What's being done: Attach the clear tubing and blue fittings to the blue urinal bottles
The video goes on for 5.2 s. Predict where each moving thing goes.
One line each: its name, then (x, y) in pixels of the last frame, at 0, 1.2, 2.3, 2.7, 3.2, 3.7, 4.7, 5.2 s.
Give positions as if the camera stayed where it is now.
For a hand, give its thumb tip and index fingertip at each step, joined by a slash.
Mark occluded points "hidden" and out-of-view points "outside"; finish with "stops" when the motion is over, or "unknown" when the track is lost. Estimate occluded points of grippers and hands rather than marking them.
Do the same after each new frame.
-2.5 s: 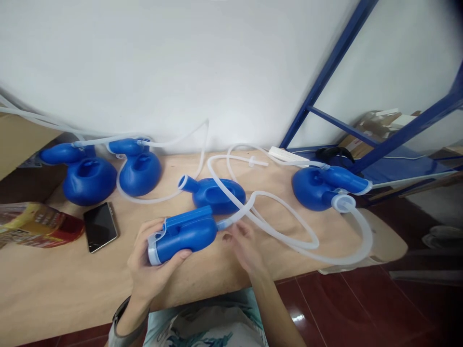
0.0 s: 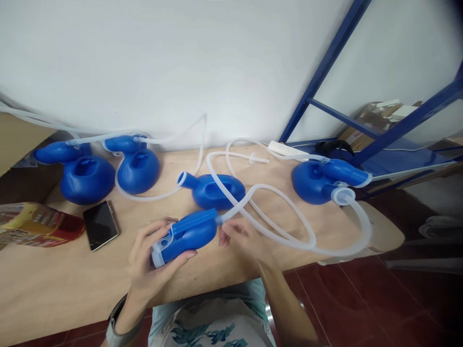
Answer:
small blue receiver cup with handle: (187, 236) (161, 225) (194, 240) (206, 244) stops
blue urinal bottle: (217, 192) (217, 192) (217, 192) (217, 192) (217, 192) (208, 193) (207, 193) (208, 200)
long clear tube: (311, 245) (301, 202) (239, 207) (236, 207) (240, 205) (238, 208) (233, 211) (235, 216)
left hand: (190, 246)/(172, 228) (165, 235)/(141, 215) (201, 222)/(199, 203) (144, 174)/(154, 178) (146, 170)/(153, 172) (161, 181)/(167, 178) (184, 189)/(184, 180) (180, 197)/(178, 184)
right hand: (220, 222)/(221, 242) (251, 195)/(239, 189) (189, 221)/(174, 215) (200, 222)/(180, 224) (202, 207)/(194, 204) (214, 193)/(211, 178) (217, 187)/(211, 176) (216, 187)/(211, 178)

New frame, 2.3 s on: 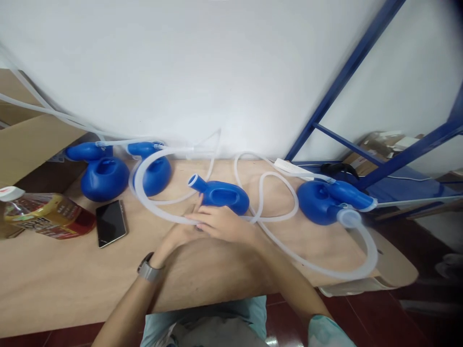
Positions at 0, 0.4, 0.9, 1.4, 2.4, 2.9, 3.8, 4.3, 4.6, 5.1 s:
small blue receiver cup with handle: (210, 242) (220, 248) stops
blue urinal bottle: (224, 197) (224, 197) (224, 197) (218, 201) (218, 202) (218, 209) stops
long clear tube: (246, 219) (243, 219) (248, 217) (245, 220) (240, 222) (242, 227) (243, 231) stops
left hand: (207, 230)/(207, 211) (160, 178)/(168, 183) (167, 174)/(169, 177) (176, 186)/(180, 184) (196, 196)/(195, 188) (190, 203)/(190, 191) (202, 186)/(198, 186) (198, 181)/(198, 188) (203, 186)/(196, 188) (204, 188)/(197, 188)
right hand: (198, 227)/(185, 220) (206, 231)/(187, 230) (210, 215)/(203, 211) (222, 202)/(220, 187) (225, 198)/(220, 186) (224, 197)/(220, 188) (221, 185)/(217, 194) (206, 187)/(207, 190) (207, 189)/(205, 195) (204, 195)/(203, 191)

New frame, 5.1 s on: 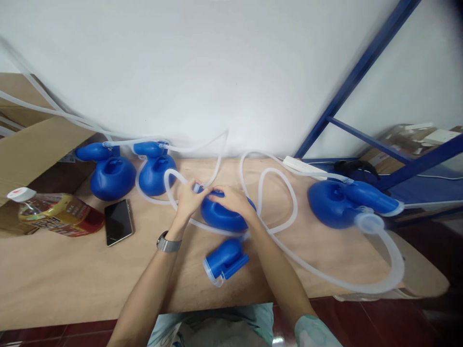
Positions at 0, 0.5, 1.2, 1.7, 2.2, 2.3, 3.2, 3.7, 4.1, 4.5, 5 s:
small blue receiver cup with handle: (224, 259) (224, 259) (228, 260) (191, 241) (229, 207) (230, 206) (259, 208) (269, 204) (246, 161) (255, 152) (252, 158)
blue urinal bottle: (226, 212) (226, 212) (229, 211) (233, 214) (235, 214) (236, 215) (246, 223) (263, 226) (243, 183) (247, 171) (249, 180)
long clear tube: (250, 235) (251, 236) (252, 236) (265, 241) (285, 231) (287, 230) (314, 258) (359, 294) (333, 258) (325, 217) (337, 226)
blue urinal bottle: (156, 174) (156, 174) (156, 174) (156, 174) (156, 174) (156, 174) (156, 174) (156, 174) (156, 174) (156, 175) (183, 200)
small blue receiver cup with handle: (148, 148) (148, 148) (148, 148) (148, 148) (148, 148) (148, 148) (148, 148) (148, 148) (148, 148) (148, 149) (175, 172)
long clear tube: (214, 177) (214, 177) (214, 177) (214, 177) (214, 177) (214, 177) (214, 177) (214, 177) (214, 177) (204, 188) (216, 202)
translucent white ring cap: hidden hidden hidden hidden hidden hidden hidden hidden hidden (134, 149) (157, 173)
left hand: (209, 188)/(201, 188) (205, 187)/(201, 186) (221, 278)/(217, 242) (167, 253)/(171, 237) (208, 220)/(225, 220) (212, 221)/(228, 222) (206, 216)/(203, 191) (253, 219)/(249, 191) (214, 196)/(216, 195) (158, 174)/(147, 164) (195, 199)/(182, 185)
right hand: (209, 195)/(208, 191) (208, 196)/(210, 190) (243, 214)/(239, 197) (239, 211)/(239, 193) (235, 210)/(249, 198) (236, 210)/(250, 201) (265, 220)/(268, 211) (266, 233)/(276, 214) (246, 201)/(246, 183) (255, 185)/(266, 171) (221, 227)/(223, 204)

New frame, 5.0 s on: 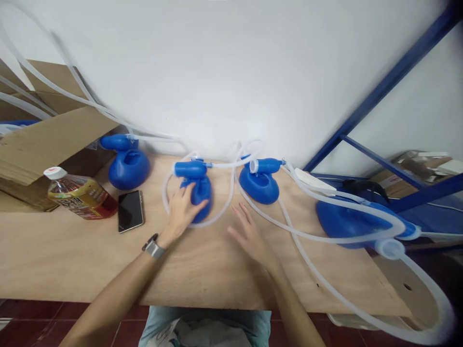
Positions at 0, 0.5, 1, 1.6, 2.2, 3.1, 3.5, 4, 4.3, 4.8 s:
blue urinal bottle: (196, 198) (221, 227) (223, 230) (223, 230) (223, 230) (229, 235) (233, 232) (246, 229) stops
small blue receiver cup with handle: (190, 170) (218, 193) (217, 192) (221, 195) (225, 195) (215, 201) (203, 212) (197, 222) (208, 229) (216, 229)
long clear tube: (228, 203) (249, 247) (249, 248) (249, 248) (249, 248) (255, 259) (251, 257) (257, 259) (265, 255) (268, 256)
translucent white ring cap: (174, 169) (202, 191) (203, 191) (192, 203) (209, 193) (176, 196) (170, 193) stops
translucent white ring cap: hidden hidden (226, 178) (226, 178) (226, 178) (217, 182) stops
left hand: (205, 198)/(194, 183) (203, 197)/(200, 190) (205, 179)/(204, 193) (194, 195)/(190, 196) (213, 201)/(210, 206) (179, 197)/(179, 197) (189, 194)/(197, 193) (197, 226)/(190, 210) (199, 242)/(204, 222) (206, 237)/(201, 217)
right hand: (229, 228)/(232, 206) (209, 199)/(218, 180) (215, 199)/(217, 183) (217, 201)/(222, 183) (220, 204)/(224, 185) (217, 208)/(209, 192) (224, 211)/(203, 194) (230, 205)/(219, 199) (239, 208)/(233, 213) (248, 205)/(237, 204)

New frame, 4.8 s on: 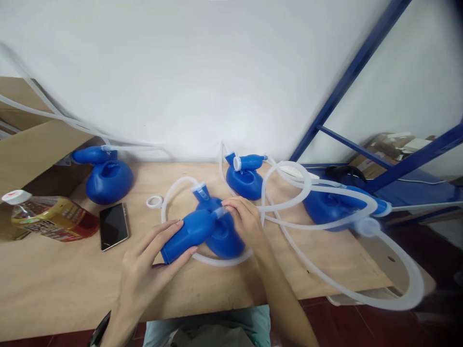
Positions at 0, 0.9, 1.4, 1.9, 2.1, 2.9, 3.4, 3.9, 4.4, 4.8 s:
blue urinal bottle: (224, 233) (224, 233) (224, 233) (224, 233) (220, 231) (223, 227) (225, 228) (226, 226) (232, 221) (231, 219)
small blue receiver cup with handle: (189, 235) (190, 245) (179, 254) (117, 205) (133, 192) (137, 197) stops
long clear tube: (249, 254) (265, 229) (263, 235) (253, 252) (264, 242) (265, 242) (266, 240) (269, 245) (260, 240) (251, 235)
translucent white ring cap: (199, 187) (199, 187) (199, 187) (199, 187) (199, 188) hidden hidden hidden (198, 194) (200, 200)
left hand: (188, 243)/(181, 223) (191, 241)/(179, 229) (182, 256)/(170, 239) (127, 212)/(110, 199) (141, 195)/(138, 186) (202, 198)/(206, 188) (207, 197)/(207, 187) (198, 177)/(200, 183) unknown
right hand: (230, 205)/(220, 205) (210, 244)/(220, 230) (199, 259)/(227, 242) (224, 207)/(228, 200) (208, 202)/(209, 192) (205, 208)/(205, 199) (205, 208)/(207, 201) (205, 209)/(203, 191) (209, 211)/(204, 193) (212, 217)/(204, 201)

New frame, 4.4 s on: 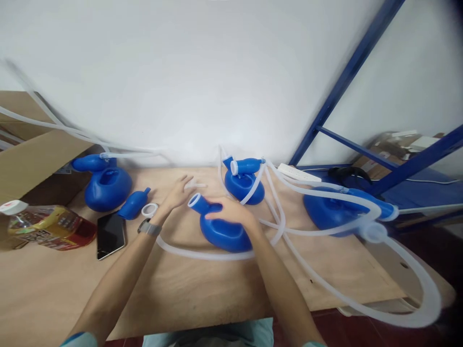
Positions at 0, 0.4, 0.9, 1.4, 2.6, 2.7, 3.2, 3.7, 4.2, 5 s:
blue urinal bottle: (226, 228) (226, 226) (228, 220) (215, 215) (211, 205) (211, 205) (211, 205) (211, 205) (222, 215) (224, 218)
small blue receiver cup with handle: (134, 204) (134, 204) (134, 204) (135, 202) (212, 176) (212, 175) (205, 188) (192, 192) (147, 188) (144, 189)
long clear tube: (254, 250) (242, 247) stops
translucent white ring cap: (194, 200) (195, 206) (155, 212) (119, 204) (179, 165) (179, 167) (176, 187) (166, 193) (130, 193) (129, 194)
right hand: (205, 217)/(201, 198) (208, 224)/(200, 207) (215, 221)/(208, 205) (210, 236)/(203, 233) (225, 190)/(227, 170) (224, 190)/(226, 171) (215, 205)/(216, 182) (199, 201)/(201, 185) (222, 211)/(225, 192) (227, 218)/(228, 201)

